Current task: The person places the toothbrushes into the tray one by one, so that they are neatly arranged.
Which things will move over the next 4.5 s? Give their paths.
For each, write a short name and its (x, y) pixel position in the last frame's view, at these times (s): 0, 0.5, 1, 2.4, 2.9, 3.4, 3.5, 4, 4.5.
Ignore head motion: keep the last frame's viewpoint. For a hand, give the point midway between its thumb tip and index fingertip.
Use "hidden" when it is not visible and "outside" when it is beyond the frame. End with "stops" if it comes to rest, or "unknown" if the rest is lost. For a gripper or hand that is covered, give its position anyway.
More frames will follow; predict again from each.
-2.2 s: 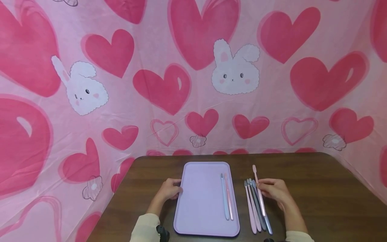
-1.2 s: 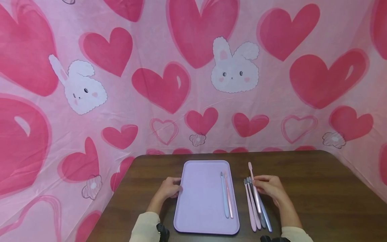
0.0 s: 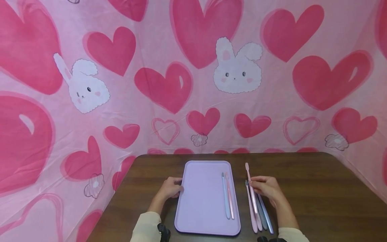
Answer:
pink metallic toothbrush: (252, 189) (249, 189) (246, 189) (242, 188) (238, 188) (237, 188) (237, 189) (234, 188) (232, 188)
right hand: (251, 184) (248, 184) (246, 184) (240, 184) (238, 184) (236, 184) (236, 184) (234, 184) (232, 183)

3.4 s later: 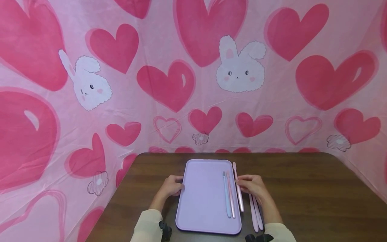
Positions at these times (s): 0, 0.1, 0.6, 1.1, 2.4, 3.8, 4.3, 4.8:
pink metallic toothbrush: (238, 187) (238, 187) (236, 187) (234, 186) (227, 188) (222, 190) (222, 191) (214, 193)
right hand: (237, 183) (237, 183) (235, 183) (233, 182) (226, 183) (221, 185) (221, 186) (226, 185)

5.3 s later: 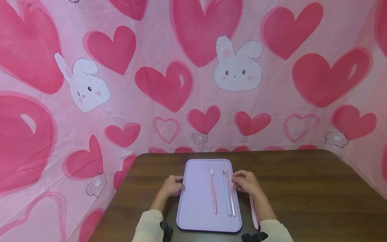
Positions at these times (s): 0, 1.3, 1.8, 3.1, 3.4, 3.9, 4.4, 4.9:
right hand: (233, 180) (254, 182) (260, 184) (263, 193) (263, 194) (264, 197) stops

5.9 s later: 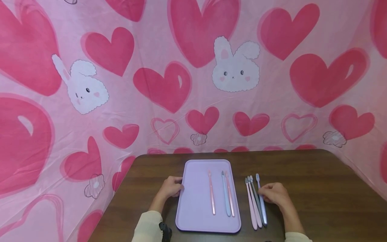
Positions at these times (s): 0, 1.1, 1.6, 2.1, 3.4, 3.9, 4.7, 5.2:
purple metallic toothbrush: (262, 199) (257, 195) (254, 193) (250, 192) (244, 191) (241, 190) (237, 191) (235, 191)
right hand: (261, 195) (257, 189) (254, 188) (250, 188) (243, 186) (240, 185) (236, 186) (234, 186)

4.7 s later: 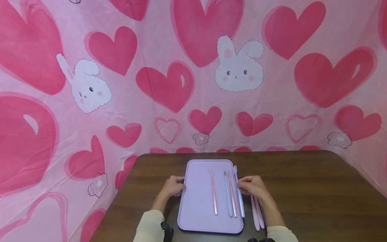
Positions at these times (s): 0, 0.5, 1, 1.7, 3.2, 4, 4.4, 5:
purple metallic toothbrush: (239, 192) (238, 191) (236, 191) (234, 191) (226, 192) (226, 193) (226, 194) (223, 194)
right hand: (238, 186) (236, 186) (235, 186) (234, 187) (225, 188) (225, 188) (226, 189) (232, 182)

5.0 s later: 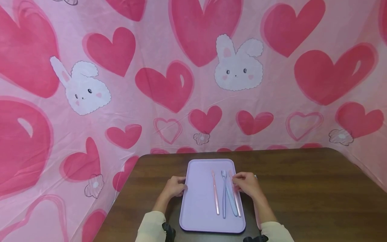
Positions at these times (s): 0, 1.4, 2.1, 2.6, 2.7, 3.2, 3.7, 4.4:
right hand: (234, 181) (253, 181) (261, 186) (262, 191) stops

